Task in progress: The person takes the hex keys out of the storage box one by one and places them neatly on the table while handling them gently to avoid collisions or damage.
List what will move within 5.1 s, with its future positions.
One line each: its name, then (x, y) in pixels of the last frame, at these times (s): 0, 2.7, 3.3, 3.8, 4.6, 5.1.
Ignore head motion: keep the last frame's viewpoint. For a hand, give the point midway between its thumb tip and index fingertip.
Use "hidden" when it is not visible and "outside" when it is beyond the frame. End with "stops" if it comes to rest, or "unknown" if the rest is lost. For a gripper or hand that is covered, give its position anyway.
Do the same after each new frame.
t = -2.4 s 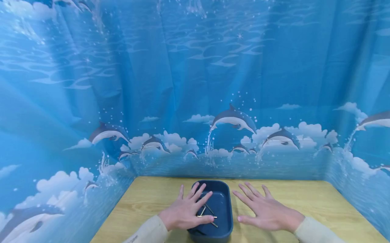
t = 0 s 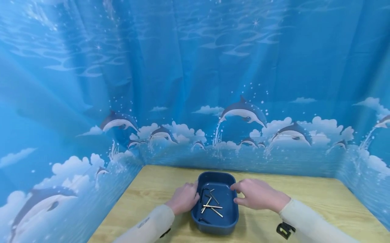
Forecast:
large brass-colored hex key: (207, 205) hidden (214, 193) (220, 189) (248, 194) (253, 205)

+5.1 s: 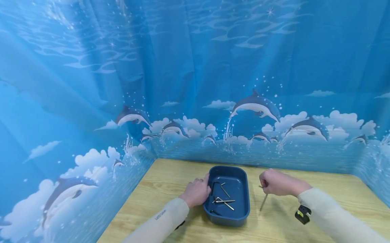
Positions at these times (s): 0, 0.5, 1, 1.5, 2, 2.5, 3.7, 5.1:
right hand: (265, 190) (262, 193) (255, 195) (255, 192) (255, 193) (255, 193) (254, 191) (223, 180)

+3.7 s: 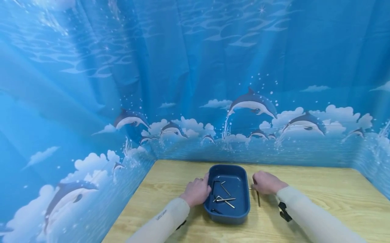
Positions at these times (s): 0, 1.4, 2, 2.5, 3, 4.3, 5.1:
small brass-colored hex key: (225, 188) (225, 188) (225, 188) hidden hidden (234, 191) (248, 185)
right hand: (254, 188) (223, 178) (219, 182) (217, 186) (219, 188) (226, 182) (244, 180)

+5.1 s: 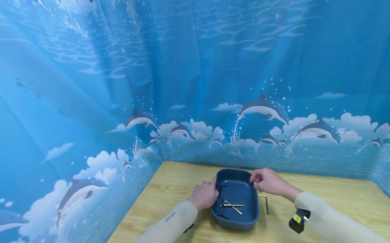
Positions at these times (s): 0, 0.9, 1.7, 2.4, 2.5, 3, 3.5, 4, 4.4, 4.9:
small brass-colored hex key: (257, 191) (277, 205) (277, 208) (277, 208) (277, 208) (276, 208) (276, 207) (274, 201) stops
right hand: (253, 186) (274, 198) (274, 200) (272, 198) (272, 198) (271, 198) (271, 197) (262, 184) (242, 182) (229, 179)

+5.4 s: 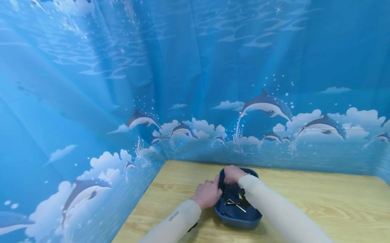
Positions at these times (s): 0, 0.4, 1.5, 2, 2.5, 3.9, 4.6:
black hex key: hidden hidden hidden hidden hidden (255, 189) (285, 199)

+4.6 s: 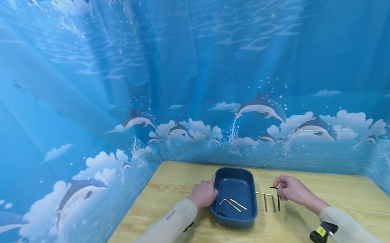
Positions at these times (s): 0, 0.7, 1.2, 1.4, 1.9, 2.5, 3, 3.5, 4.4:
black hex key: (278, 198) (284, 205) (285, 207) (283, 205) (282, 205) (282, 205) (282, 206) (282, 206) hidden
right hand: (277, 192) (283, 199) (284, 201) (283, 201) (280, 198) (279, 198) (277, 195) (263, 188) (233, 187)

